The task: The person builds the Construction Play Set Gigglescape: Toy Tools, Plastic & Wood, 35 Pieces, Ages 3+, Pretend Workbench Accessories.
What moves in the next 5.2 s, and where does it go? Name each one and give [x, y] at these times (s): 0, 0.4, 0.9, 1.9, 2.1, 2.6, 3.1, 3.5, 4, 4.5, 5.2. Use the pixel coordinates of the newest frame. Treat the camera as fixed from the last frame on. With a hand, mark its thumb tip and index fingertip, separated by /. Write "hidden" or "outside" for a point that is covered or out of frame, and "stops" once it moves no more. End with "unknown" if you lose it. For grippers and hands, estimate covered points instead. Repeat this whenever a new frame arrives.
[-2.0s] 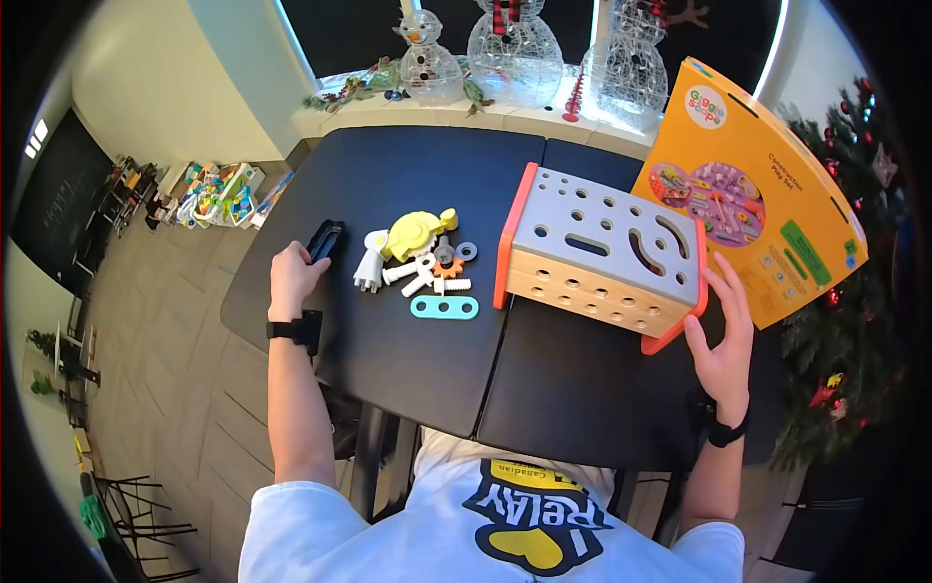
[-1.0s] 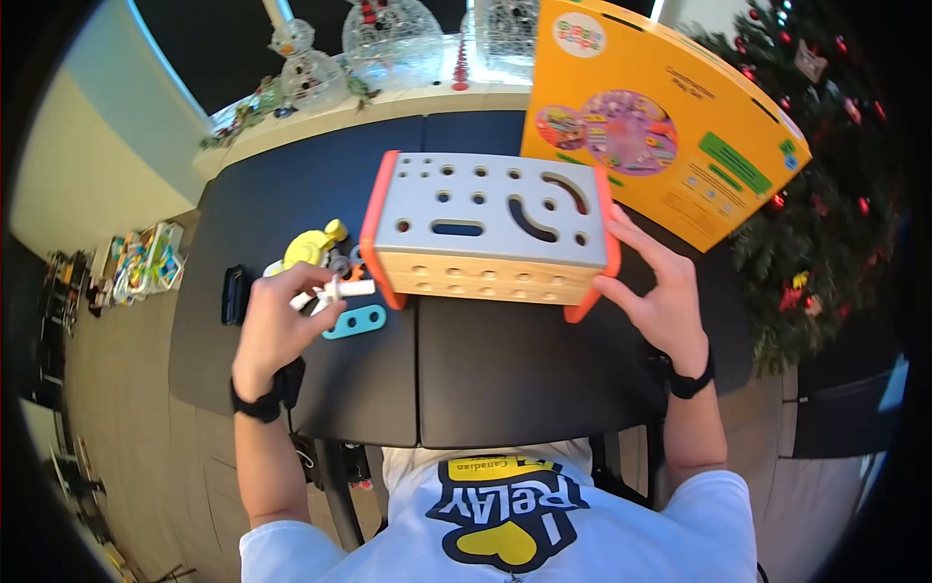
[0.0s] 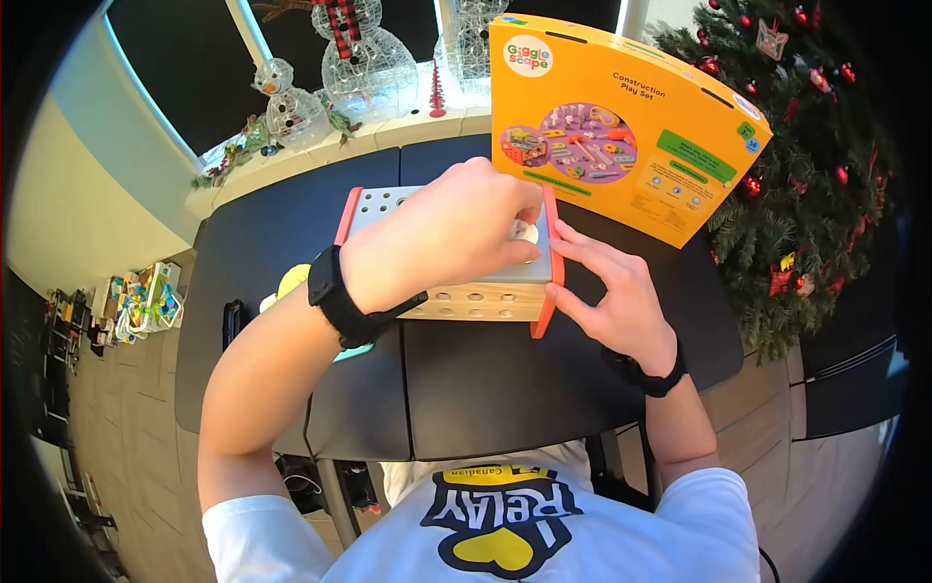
white toy bolt: [526, 235] [536, 241] [529, 249] hidden hidden hidden hidden [529, 248] [527, 252] [532, 252] [536, 240]
left hand: [532, 254]/[518, 226] [535, 241]/[546, 227] [528, 242]/[539, 226] [529, 239]/[523, 228] [527, 244]/[530, 235] [534, 246]/[521, 233] [537, 246]/[540, 236] [534, 259]/[543, 245] [537, 257]/[535, 246] [538, 263]/[539, 247] [527, 249]/[523, 230]

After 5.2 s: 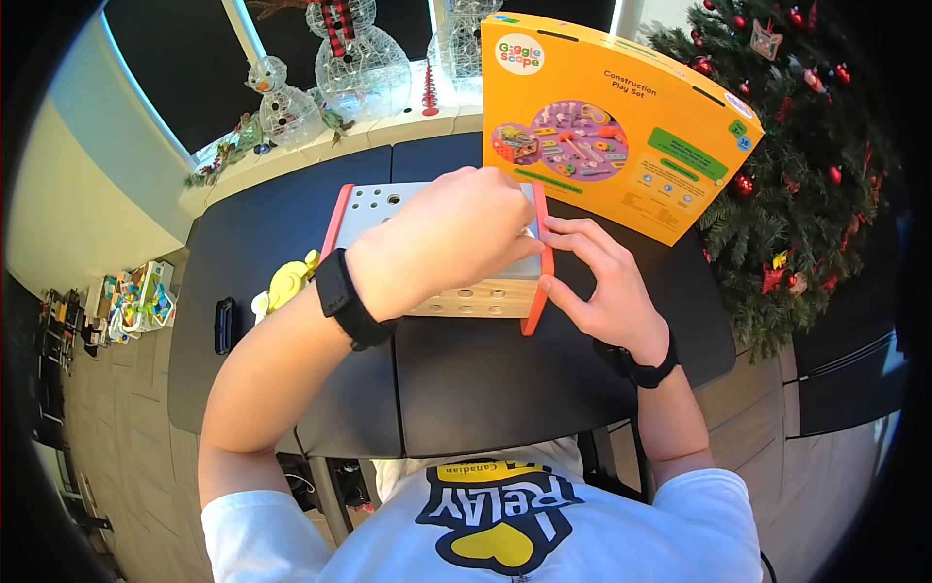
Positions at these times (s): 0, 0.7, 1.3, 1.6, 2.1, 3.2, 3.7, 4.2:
white toy bolt: [527, 236] [521, 249] [522, 253] hidden hidden hidden [523, 258] [521, 251]
left hand: [518, 243]/[515, 225] [525, 253]/[534, 237] [531, 258]/[530, 244] [523, 247]/[518, 232] [525, 245]/[518, 228] [516, 250]/[513, 235] [526, 248]/[524, 232] [524, 263]/[531, 250]

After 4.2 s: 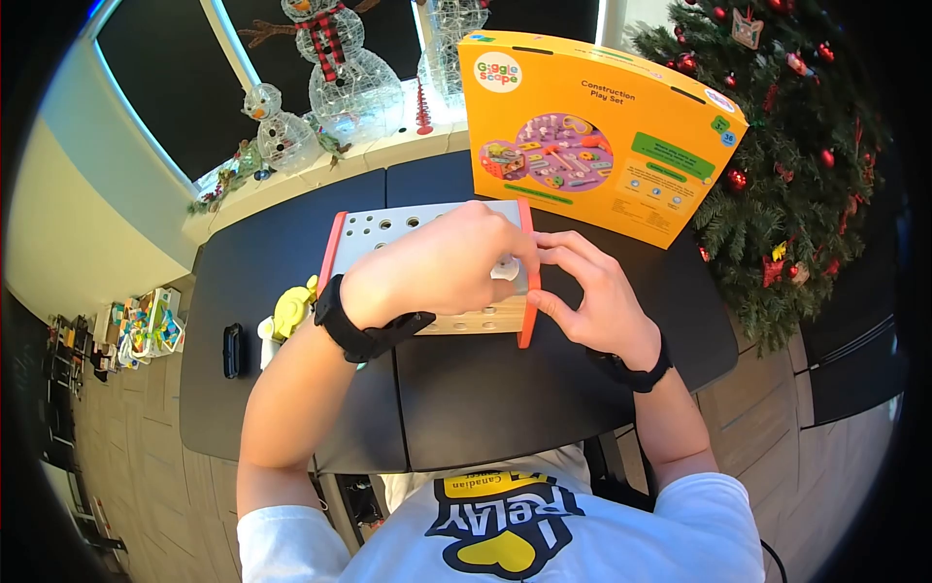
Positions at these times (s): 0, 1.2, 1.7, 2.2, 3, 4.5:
white toy bolt: [505, 268] [508, 271] [501, 282] [495, 292] stops
gray toy bolt: hidden hidden hidden hidden [318, 315] [401, 337]
left hand: [508, 279]/[516, 266] [513, 278]/[515, 265] [505, 270]/[488, 266] [473, 261]/[466, 248] [318, 337]/[308, 333] [425, 353]/[422, 328]

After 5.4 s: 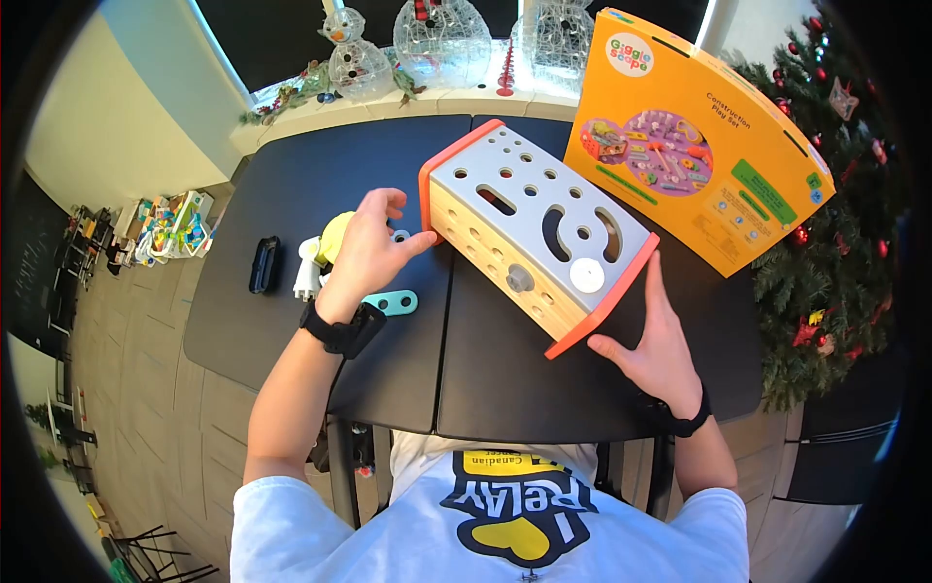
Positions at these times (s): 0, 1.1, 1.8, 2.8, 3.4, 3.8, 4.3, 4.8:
wooden toy toolbox workbench with orange ends: [534, 235] [561, 218] [564, 207] [558, 250] [561, 259] [557, 257] [557, 270] [554, 269]
left hand: [432, 233]/[402, 202] [455, 234]/[454, 187] [466, 230]/[464, 187] [457, 249]/[445, 249] [476, 289]/[483, 245] [478, 321]/[466, 278] [421, 263]/[413, 252] [410, 241]/[412, 223]
right hand: [588, 344]/[652, 252] [680, 234]/[634, 229] [680, 233]/[643, 220] [666, 240]/[642, 222] [658, 208]/[650, 204] [621, 169]/[617, 171] [599, 174]/[597, 160] [568, 195]/[564, 172]

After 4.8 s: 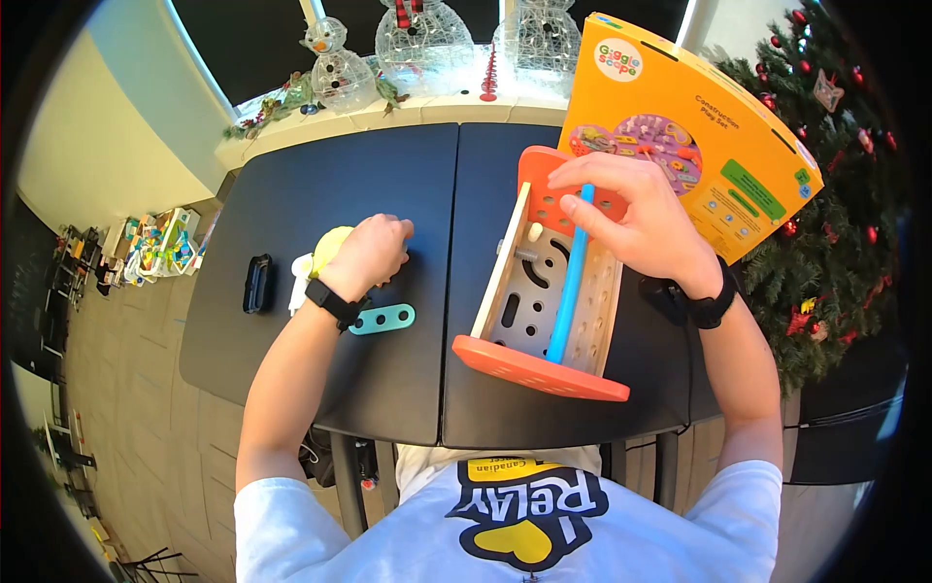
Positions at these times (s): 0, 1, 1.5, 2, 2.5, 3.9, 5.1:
gray toy nut: hidden [586, 181] [599, 228] [535, 249] [532, 255] stops
left hand: [404, 255]/[405, 236] [515, 205]/[504, 186] [515, 230]/[502, 233] [514, 240]/[498, 236] [516, 241]/[499, 240] stops
right hand: [566, 207]/[560, 184] [603, 183]/[595, 169] [599, 226]/[601, 215] [541, 255]/[549, 246] [538, 258]/[541, 255] [533, 249]/[537, 270] [531, 251]/[535, 265]

